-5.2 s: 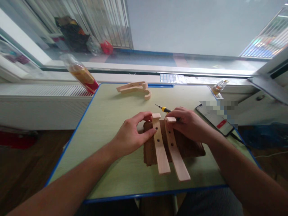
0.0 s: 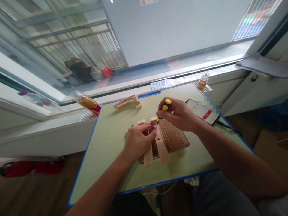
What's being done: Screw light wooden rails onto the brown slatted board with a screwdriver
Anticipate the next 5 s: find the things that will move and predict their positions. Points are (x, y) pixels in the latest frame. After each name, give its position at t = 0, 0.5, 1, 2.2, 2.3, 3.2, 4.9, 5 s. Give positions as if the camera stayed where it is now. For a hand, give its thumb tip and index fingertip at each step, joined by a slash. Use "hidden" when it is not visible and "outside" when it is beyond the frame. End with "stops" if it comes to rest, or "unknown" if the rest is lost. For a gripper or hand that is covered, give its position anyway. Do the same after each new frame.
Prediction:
yellow and black screwdriver: (164, 110) (159, 113) (155, 113) (151, 118) (150, 116) (147, 122) (146, 121) (145, 120)
small metal screw: (156, 127) (155, 128) (154, 128) hidden hidden (152, 133) (144, 136) (143, 137)
left hand: (155, 130)/(155, 130) (154, 131)/(154, 130) (154, 130)/(154, 129) (151, 132)/(152, 134) (151, 132)/(152, 132) (152, 134)/(151, 131) (144, 130)/(148, 118) (145, 130)/(149, 119)
right hand: (157, 114)/(160, 113) (154, 118)/(157, 117) (149, 118)/(154, 117) (146, 123)/(151, 122) (145, 123)/(151, 121) (147, 127)/(147, 123) (148, 124)/(147, 118) (147, 123)/(147, 118)

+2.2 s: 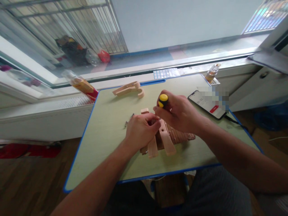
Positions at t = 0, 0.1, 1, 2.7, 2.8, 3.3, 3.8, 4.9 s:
yellow and black screwdriver: (162, 103) (162, 101) (160, 106) (158, 105) (156, 104) (153, 108) (152, 109) (149, 108)
small metal screw: hidden hidden (160, 123) (154, 124) (152, 125) (148, 127) (148, 129) (145, 130)
left hand: (158, 121)/(158, 123) (158, 121)/(158, 122) (159, 123)/(158, 120) (154, 117)/(158, 103) (155, 117)/(159, 105) (154, 121)/(160, 111) (155, 120)/(161, 114) (153, 117)/(155, 112)
right hand: (156, 109)/(162, 108) (155, 108)/(162, 107) (160, 112)/(159, 108) (161, 109)/(159, 102) (159, 108)/(159, 101) (157, 112)/(157, 108) (160, 104)/(151, 103) (153, 109)/(146, 97)

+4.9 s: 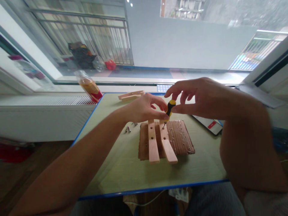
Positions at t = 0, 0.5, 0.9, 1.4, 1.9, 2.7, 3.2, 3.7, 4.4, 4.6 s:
left hand: (169, 118)/(170, 115) (171, 119)/(175, 113) (172, 117)/(172, 113) (163, 126)/(168, 116) (163, 127)/(164, 122) (163, 127)/(164, 122) (165, 125)/(169, 113) (172, 120)/(174, 117) (172, 120)/(173, 116) (172, 121)/(171, 116)
right hand: (174, 110)/(167, 101) (176, 106)/(170, 104) (171, 107)/(177, 104) (170, 108)/(177, 104) (175, 109)/(170, 108) (166, 108)/(176, 112) (159, 106)/(172, 111) (170, 114)/(178, 115) (176, 107)/(176, 107) (174, 108)/(180, 109)

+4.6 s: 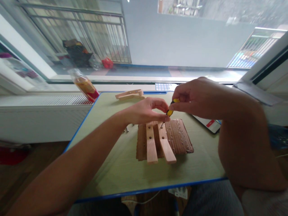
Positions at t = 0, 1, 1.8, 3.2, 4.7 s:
right hand: (173, 107)/(179, 109) (173, 107)/(163, 106) (161, 108)/(182, 104) (170, 109)/(178, 108) (173, 110)/(168, 109)

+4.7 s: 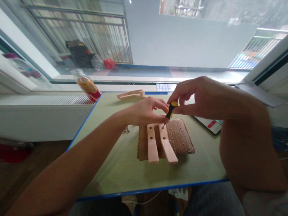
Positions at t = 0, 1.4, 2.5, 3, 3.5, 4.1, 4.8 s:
left hand: (169, 122)/(172, 120) (172, 122)/(171, 119) (171, 124)/(171, 119) (175, 124)/(170, 119) (173, 123)/(170, 120) (171, 123)/(174, 121) (175, 125)/(170, 119)
right hand: (176, 110)/(170, 109) (169, 111)/(186, 109) (175, 112)/(181, 111) (170, 111)/(190, 109) (168, 110)/(187, 109) (177, 111)/(173, 109) (168, 110)/(187, 108)

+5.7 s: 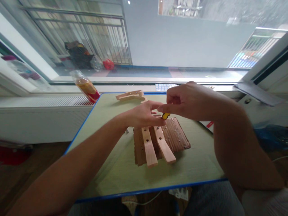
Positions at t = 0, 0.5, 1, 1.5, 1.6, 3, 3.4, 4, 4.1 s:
yellow and black screwdriver: (166, 115) (173, 114) (169, 118) (166, 121) (165, 122) (168, 115) (165, 127) (158, 127) (159, 127)
left hand: (167, 124)/(169, 119) (172, 128)/(171, 120) (159, 131)/(163, 117) (160, 131)/(162, 120) (160, 131)/(162, 120) (165, 129)/(167, 112) (166, 128)/(167, 114) (152, 132)/(154, 126) (152, 132)/(155, 126)
right hand: (163, 109)/(174, 110) (177, 116)/(177, 117) (177, 119)/(172, 120) (173, 121)/(164, 122) (173, 122)/(161, 125) (174, 115)/(169, 112) (172, 120)/(170, 115) (172, 129)/(167, 126) (172, 129)/(167, 126)

